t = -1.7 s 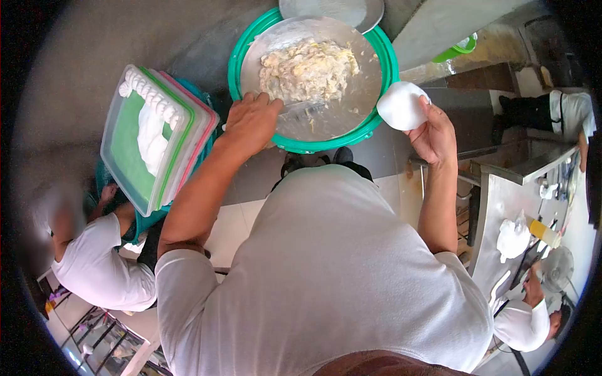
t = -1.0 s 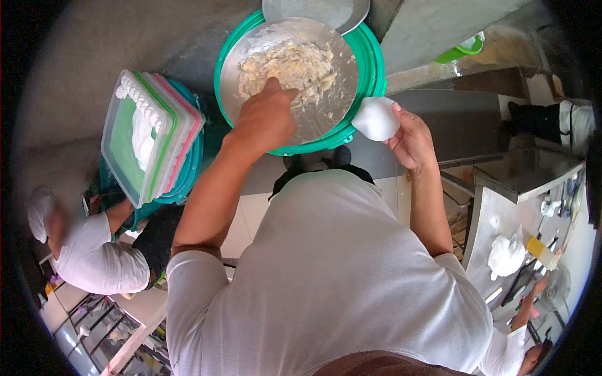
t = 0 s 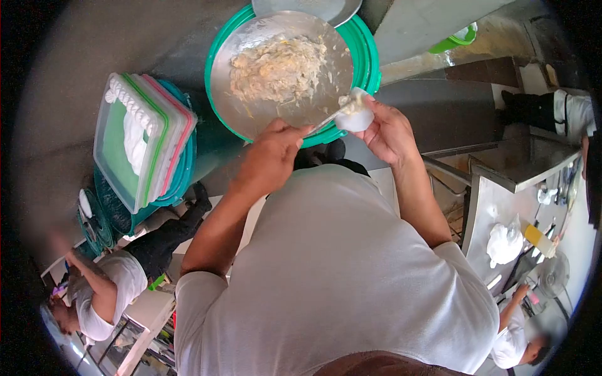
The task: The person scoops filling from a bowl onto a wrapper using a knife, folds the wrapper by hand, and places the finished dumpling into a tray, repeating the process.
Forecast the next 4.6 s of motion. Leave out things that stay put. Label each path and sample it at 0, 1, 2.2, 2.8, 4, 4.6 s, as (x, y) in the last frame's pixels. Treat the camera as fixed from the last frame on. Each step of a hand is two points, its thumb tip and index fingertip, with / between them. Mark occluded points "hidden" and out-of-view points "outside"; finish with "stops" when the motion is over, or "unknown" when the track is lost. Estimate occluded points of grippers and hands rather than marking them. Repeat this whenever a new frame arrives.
metal knife: (325, 122) (323, 126) (268, 106) (223, 145) stops
white dumpling wrapper / dumpling: (355, 113) (355, 125) (347, 118) (321, 103) (315, 134) (320, 135)
left hand: (297, 138)/(310, 125) (287, 137)/(304, 126) (251, 115)/(257, 103) (301, 117)/(315, 98) (348, 143)/(342, 111) (348, 146)/(344, 115)
right hand: (372, 93)/(352, 94) (377, 97)/(352, 103) (363, 97)/(346, 97) (343, 131)/(339, 88) (365, 135)/(364, 122) (360, 131)/(362, 118)

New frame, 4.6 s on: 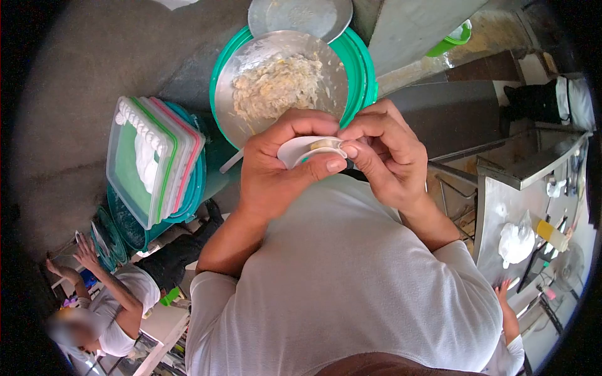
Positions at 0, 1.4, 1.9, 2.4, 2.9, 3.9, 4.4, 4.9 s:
white dumpling wrapper / dumpling: (311, 150) (297, 148) (242, 159) (231, 164) (271, 159) (321, 126) (302, 120) (285, 113)
left hand: (338, 159)/(332, 130) (302, 155)/(298, 135) (241, 156)/(245, 137) (230, 156)/(229, 146) (273, 145)/(266, 136) (305, 109)/(324, 108) (298, 121)/(306, 93) (294, 121)/(293, 94)
right hand: (348, 144)/(348, 131) (320, 151)/(320, 136) (263, 161)/(264, 151) (246, 163)/(250, 155) (285, 155)/(292, 143) (338, 134)/(337, 120) (318, 104)/(322, 115) (303, 96)/(313, 113)

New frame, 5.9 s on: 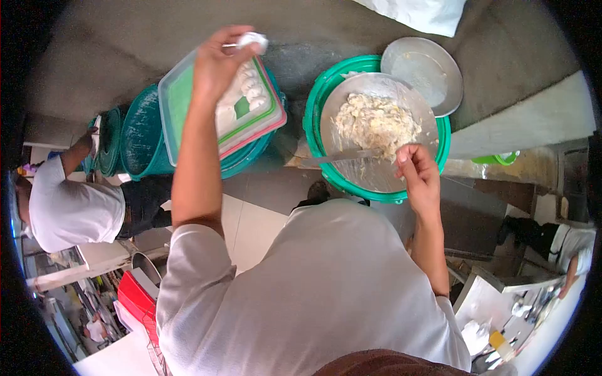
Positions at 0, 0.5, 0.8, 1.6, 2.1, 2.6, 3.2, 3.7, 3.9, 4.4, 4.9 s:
white dumpling wrapper / dumpling: (251, 42) (219, 48) stops
stack of white wrappers: (227, 108) (227, 108) (227, 108) (219, 104) (194, 94) (300, 111) (344, 131) (338, 129) (341, 130) (337, 136) (340, 131)
left hand: (256, 44)/(249, 30) (221, 48)/(215, 39) (226, 48)/(218, 39) (213, 106)/(205, 99) (188, 87)/(190, 72) (299, 113)/(307, 88) (345, 128)/(356, 115) (341, 126)/(350, 112) (341, 125)/(352, 112) (338, 130)/(348, 119) (339, 126)/(351, 114)
right hand: (401, 152)/(399, 154) (388, 158)/(389, 159) (385, 158)/(386, 159) (367, 153)/(370, 155) (353, 145)/(356, 141) (311, 106)/(324, 94) (363, 124)/(370, 119) (360, 121)/(367, 114) (362, 118)/(372, 109) (357, 121)/(367, 113) (368, 116)/(370, 117)

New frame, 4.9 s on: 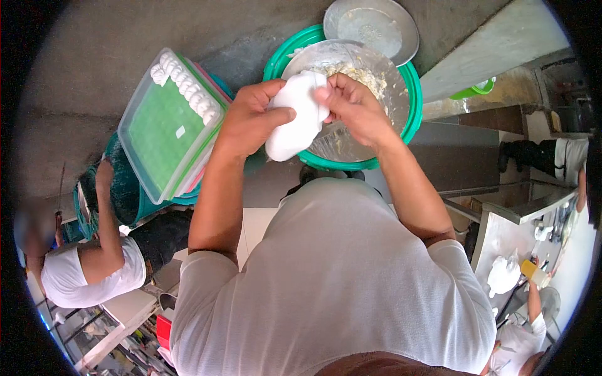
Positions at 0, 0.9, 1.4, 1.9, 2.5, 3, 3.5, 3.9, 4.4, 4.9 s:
metal knife: (315, 136) (315, 136) (331, 129) (356, 107) (358, 138) (376, 144) (390, 146) (391, 140) (385, 134) (283, 144)
stack of white wrappers: (295, 116) (184, 123) (189, 121) stops
white dumpling wrapper / dumpling: (320, 97) (388, 89) (421, 115) (428, 149) (406, 152) (412, 151) (406, 147) (405, 140) (401, 134) (386, 122)
left hand: (291, 111)/(300, 94) (182, 134)/(170, 129) (313, 150)/(318, 131) (330, 124)/(343, 108) (336, 143)/(348, 133) (340, 153)/(355, 142) (348, 153)/(366, 144) (346, 144)/(368, 133) (336, 138)/(358, 128) (354, 124)/(353, 111)
right hand: (319, 90)/(323, 90) (403, 77)/(392, 71) (440, 108)/(425, 103) (451, 138)/(433, 133) (427, 140)/(410, 137) (435, 142)/(419, 135) (432, 136)/(413, 129) (434, 125)/(408, 120) (427, 121)/(405, 117) (410, 112)/(397, 105)

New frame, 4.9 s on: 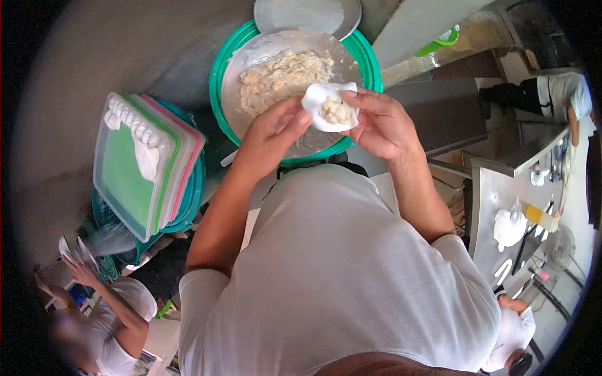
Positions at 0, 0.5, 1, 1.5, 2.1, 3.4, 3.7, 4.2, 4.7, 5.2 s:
white dumpling wrapper / dumpling: (330, 106) (318, 106) (306, 147) (319, 165) (320, 168) (328, 147) (332, 145) (333, 145) (333, 151) (332, 155)
left hand: (298, 118)/(296, 103) (306, 132)/(308, 102) (341, 158)/(329, 118) (351, 176)/(344, 137) (351, 182)/(349, 150) (339, 163)/(334, 131) (335, 154)/(327, 127) (329, 148)/(323, 127) (327, 144)/(321, 130) (327, 150)/(327, 134)
right hand: (352, 89)/(338, 85) (337, 134)/(337, 97) (352, 163)/(356, 108) (363, 156)/(361, 139) (361, 168)/(363, 156) (349, 148)/(351, 137) (345, 148)/(347, 135) (343, 148)/(349, 131) (344, 145)/(347, 131) (338, 149)/(337, 137)

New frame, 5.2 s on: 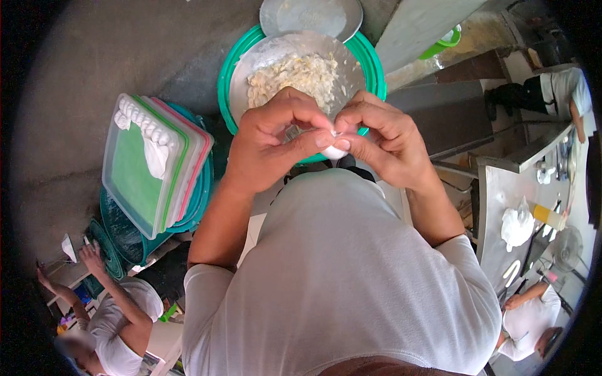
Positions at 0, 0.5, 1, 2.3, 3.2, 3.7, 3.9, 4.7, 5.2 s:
stack of white wrappers: (155, 158) (155, 158) (155, 158) (155, 158) (155, 158) (156, 157) (153, 159) (161, 144) (224, 116)
white dumpling wrapper / dumpling: (334, 146) (323, 121) (329, 117) (119, 138) (123, 127) stops
left hand: (329, 141)/(329, 126) (316, 110)/(330, 97) (334, 126)/(330, 96) (127, 135)/(116, 131) (132, 124)/(116, 126) (150, 150)/(143, 150) (143, 148)/(138, 148) (149, 138)/(147, 114) (233, 117)/(229, 95)
right hand: (340, 140)/(338, 128) (339, 129)/(336, 108) (345, 106)/(347, 122) (247, 104)/(248, 111) (258, 119)/(259, 122) (261, 120)/(262, 123) (259, 121)/(261, 124) (163, 99)/(162, 86) (242, 101)/(257, 90)

